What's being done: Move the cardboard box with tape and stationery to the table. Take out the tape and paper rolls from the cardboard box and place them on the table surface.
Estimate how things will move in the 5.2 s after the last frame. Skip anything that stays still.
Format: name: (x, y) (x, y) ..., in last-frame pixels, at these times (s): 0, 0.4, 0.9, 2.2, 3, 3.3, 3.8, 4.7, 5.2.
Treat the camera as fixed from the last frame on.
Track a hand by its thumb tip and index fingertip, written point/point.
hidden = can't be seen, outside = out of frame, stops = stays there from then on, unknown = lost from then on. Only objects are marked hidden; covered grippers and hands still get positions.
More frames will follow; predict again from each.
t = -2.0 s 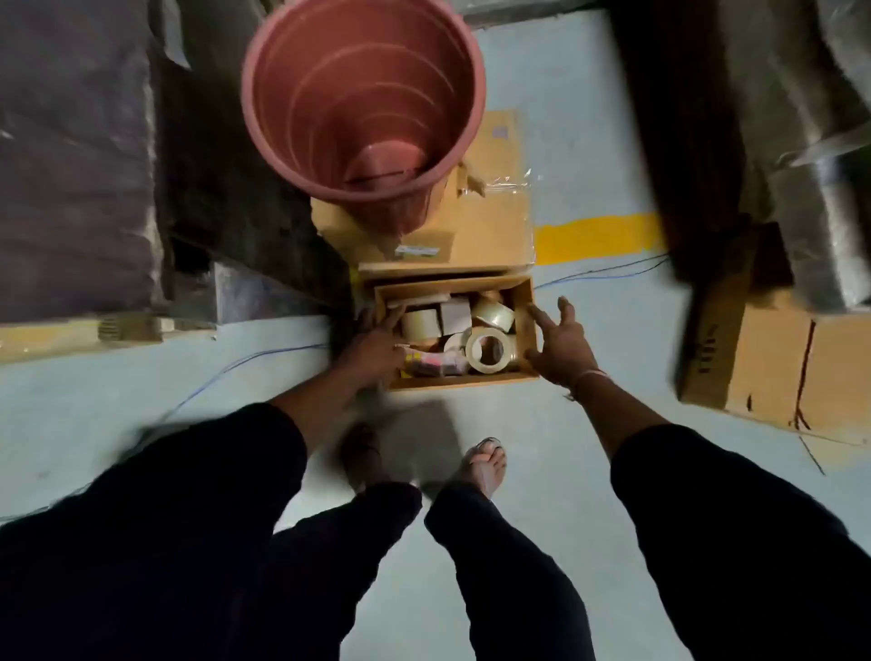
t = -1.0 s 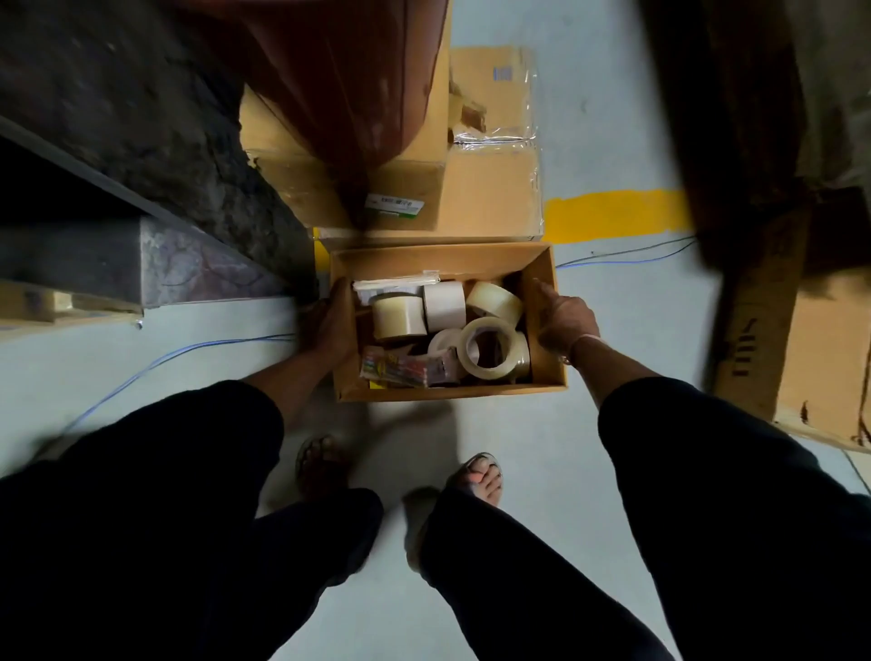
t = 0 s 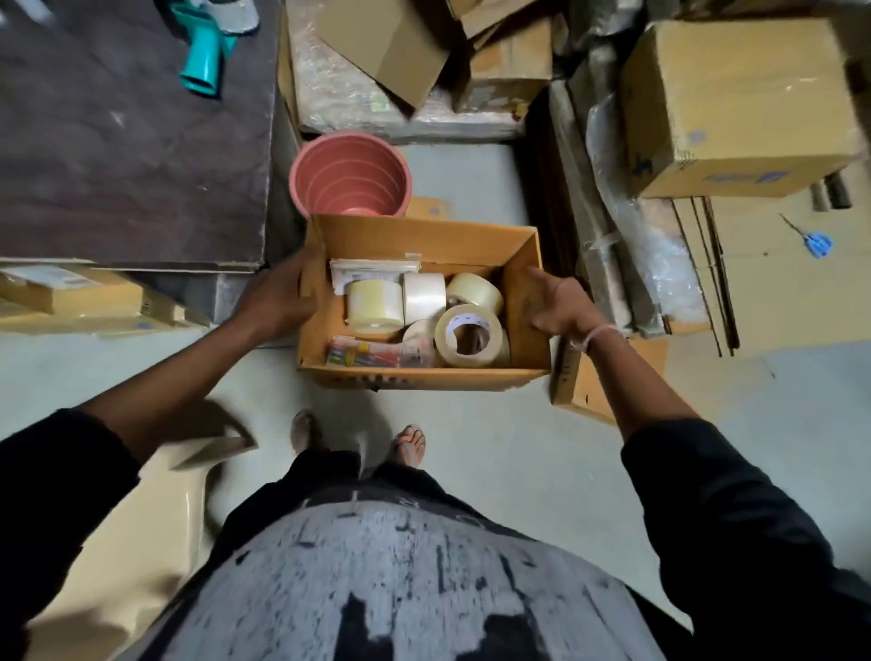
open cardboard supply box: (423, 303) (370, 248) (155, 176) outside outside outside outside stops
yellowish paper roll: (374, 305) (301, 257) (74, 189) outside outside outside outside outside outside
white paper roll: (423, 296) (363, 241) (139, 164) outside outside outside outside outside outside
white paper roll: (421, 337) (364, 290) (154, 220) outside outside outside stops
clear tape roll: (468, 335) (429, 283) (230, 206) (3, 110) (35, 142) (39, 153) stops
clear tape roll: (474, 292) (441, 236) (269, 159) (66, 80) (103, 108) (108, 121) stops
thin clear tape roll: (501, 348) (473, 297) (281, 219) hidden hidden hidden hidden hidden hidden
clear plastic pen packet: (378, 353) (301, 310) (61, 237) outside outside outside stops
bunch of colored pens: (370, 354) (291, 313) hidden hidden outside outside stops
left hand: (323, 298)/(322, 247) (223, 244)/(215, 176) outside outside outside outside outside outside outside
right hand: (529, 319)/(522, 275) (509, 244)/(491, 183) (318, 156)/(282, 97) (25, 51)/(28, 10) (40, 62)/(48, 19) outside outside outside outside

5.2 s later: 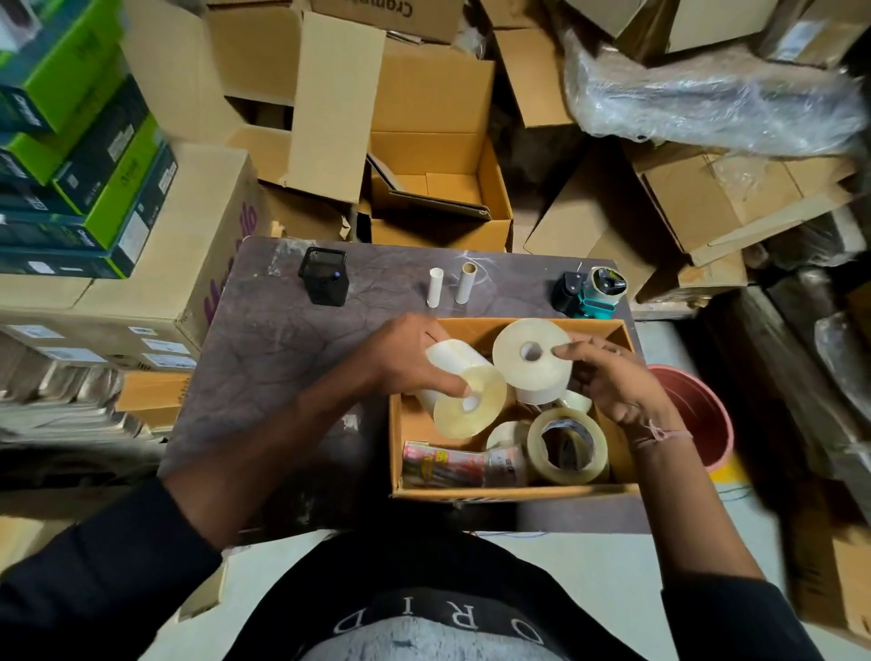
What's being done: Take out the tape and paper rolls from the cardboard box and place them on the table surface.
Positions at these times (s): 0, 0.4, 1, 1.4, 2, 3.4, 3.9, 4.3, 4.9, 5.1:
yellowish paper roll: (463, 390) (417, 326) (323, 326) (352, 312) (371, 320) stops
white paper roll: (532, 358) (514, 319) (418, 260) (406, 260) (425, 308) stops
white paper roll: (509, 438) (509, 438) (509, 438) (509, 438) (509, 438) (509, 438) (508, 443) (520, 448) (490, 400) (486, 386)
clear tape roll: (566, 446) (566, 446) (566, 446) (566, 446) (566, 446) (566, 446) (570, 449) (577, 406) (576, 394) (546, 424)
left hand: (468, 394)/(454, 355) (400, 317)/(393, 318) (301, 321)/(307, 312) (340, 302)/(337, 317) (351, 301)/(352, 327) (470, 336)/(471, 333) (507, 429)/(503, 423) (523, 458)/(513, 422) (493, 398)/(483, 373) (493, 388)/(480, 370)
right hand: (558, 354)/(555, 343) (545, 317)/(534, 313) (433, 271)/(429, 254) (386, 268)/(408, 241) (416, 327)/(446, 301) (503, 425)/(493, 405) (573, 426)/(553, 400) (595, 364)/(590, 359) (594, 376)/(599, 357) (556, 411)/(561, 391)

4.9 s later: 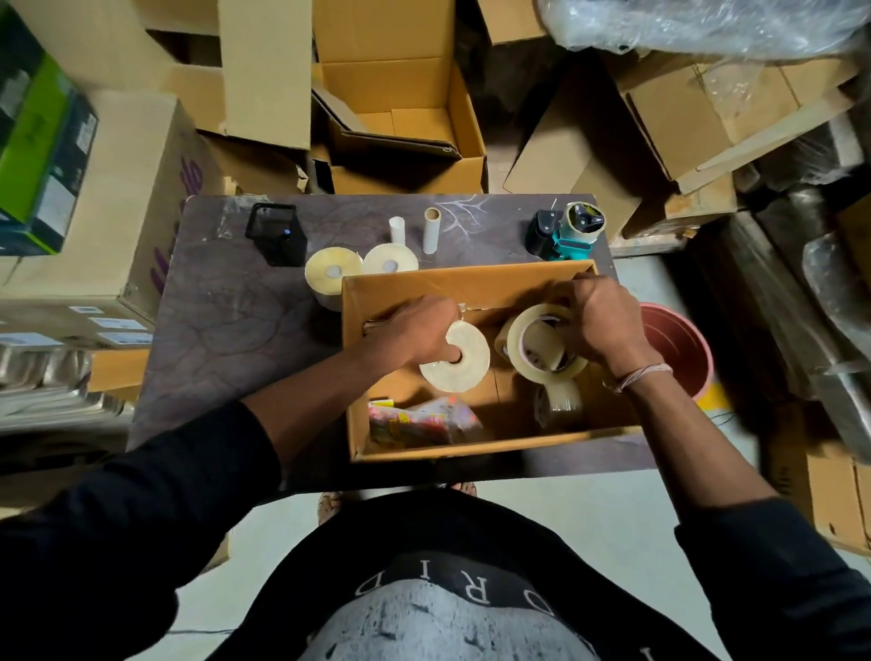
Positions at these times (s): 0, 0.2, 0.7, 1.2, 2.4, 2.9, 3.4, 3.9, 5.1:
white paper roll: (456, 356) (446, 343) (437, 287) (434, 211) (448, 265) stops
clear tape roll: (546, 342) (515, 375) (471, 400) stops
clear tape roll: (508, 341) (511, 344) (521, 354) (527, 347) stops
small white tube: (397, 230) (397, 230) (397, 230) (397, 230) (397, 230) (400, 229) (506, 173) (672, 269) hidden
small white tube with brown core: (431, 229) (431, 229) (431, 229) (431, 229) (431, 229) (434, 228) (557, 177) (710, 298) hidden
left hand: (459, 353)/(448, 328) (452, 344)/(440, 325) (434, 282)/(423, 270) (445, 197)/(415, 204) (385, 248)/(380, 231) (404, 228)/(400, 217) (499, 151)/(495, 141) (675, 261)/(674, 249) (495, 272)/(494, 269)
right hand: (562, 322)/(568, 301) (524, 362)/(529, 340) (485, 342)/(485, 327) (416, 248)/(453, 175) (432, 254)/(461, 244) (442, 224)/(434, 214) (573, 161)/(579, 154) (724, 288)/(729, 280) (568, 292)/(567, 270)

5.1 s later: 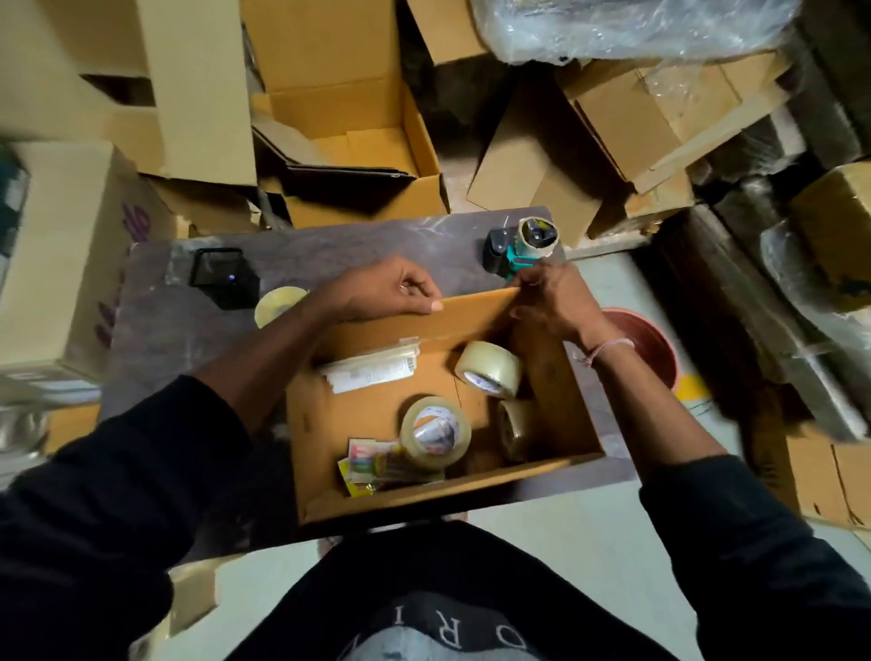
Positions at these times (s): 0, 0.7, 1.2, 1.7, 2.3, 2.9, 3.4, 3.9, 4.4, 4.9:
clear tape roll: (434, 432) (436, 444) (450, 435) (445, 424) (307, 333) (169, 405) (194, 451) (189, 444) (177, 454) (177, 454)
clear tape roll: (489, 369) (490, 376) (485, 373) (485, 336) (405, 263) (235, 290) (219, 356) (212, 372) (201, 372) (201, 372)
left hand: (439, 306)/(439, 302) (444, 423)/(444, 405) (422, 451)/(422, 455) (423, 432)/(437, 422) (286, 383)/(302, 340) (170, 452)/(178, 424) (191, 488)/(201, 463) (192, 475)/(201, 456) (203, 371)/(205, 353) (363, 341)/(363, 315)
right hand: (518, 318)/(515, 295) (486, 386)/(484, 349) (483, 371)/(488, 341) (482, 348)/(485, 300) (402, 248)/(414, 253) (213, 267)/(240, 275) (200, 356)/(223, 342) (216, 384)/(218, 362) (210, 297)/(210, 301) (478, 421)/(485, 407)

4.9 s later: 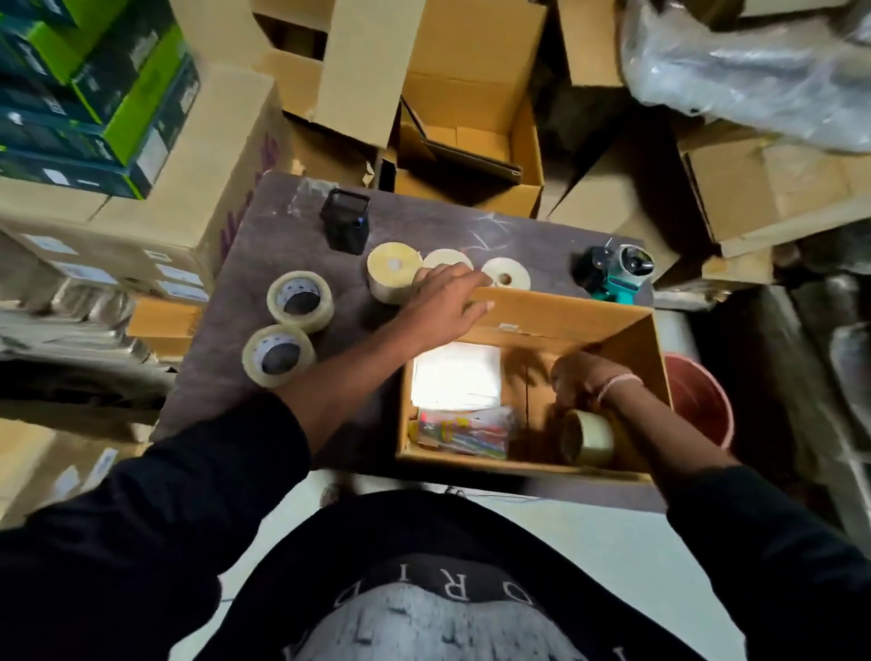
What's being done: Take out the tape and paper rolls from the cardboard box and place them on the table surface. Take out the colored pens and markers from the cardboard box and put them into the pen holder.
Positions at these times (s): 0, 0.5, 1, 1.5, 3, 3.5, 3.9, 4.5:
thin clear tape roll: (587, 438) (564, 421) (506, 309) (381, 262) (280, 323) stops
clear plastic pen packet: (463, 432) (463, 432) (463, 432) (463, 432) (463, 432) (459, 435) (482, 430) (495, 328)
bunch of colored pens: (461, 438) (461, 438) (461, 438) (461, 438) (461, 438) (460, 439) (489, 430) (505, 325)
left hand: (487, 302)/(488, 281) (481, 293)/(490, 277) (481, 279)/(480, 273) (350, 249)/(347, 249) (485, 359)/(487, 362) (455, 393)/(459, 379) (464, 418)/(473, 385) (492, 351)/(490, 339)
right hand: (558, 409)/(564, 399) (556, 375)/(557, 374) (527, 296)/(532, 286) (429, 239)/(426, 239) (503, 415)/(498, 409) (480, 437)/(492, 433) (514, 436)/(506, 421) (549, 324)/(561, 306)

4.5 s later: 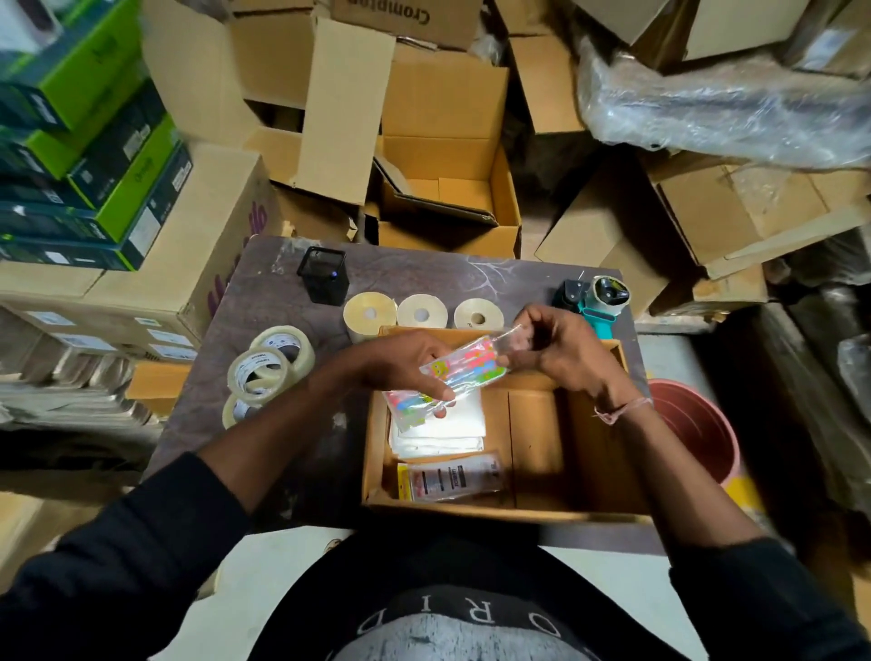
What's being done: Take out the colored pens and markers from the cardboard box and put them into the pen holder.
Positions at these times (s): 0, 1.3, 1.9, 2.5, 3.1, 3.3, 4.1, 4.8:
clear plastic pen packet: (452, 372) (376, 334) (334, 331) (308, 329) (255, 332) (234, 331) (239, 332) (296, 303)
bunch of colored pens: (460, 368) (400, 328) (362, 322) (345, 308) (343, 277) (340, 245) (310, 265) (320, 269)
left hand: (453, 395)/(453, 383) (379, 350)/(386, 349) (337, 347)/(346, 335) (308, 348)/(315, 334) (268, 341)/(268, 341) (253, 340)/(249, 338) (254, 341)/(250, 330) (308, 322)/(306, 309)
right hand: (508, 364)/(518, 346) (434, 323)/(432, 304) (397, 310)/(391, 296) (377, 302)/(377, 287) (376, 270)/(377, 259) (368, 241)/(364, 232) (343, 247)/(333, 240) (333, 269)/(340, 271)

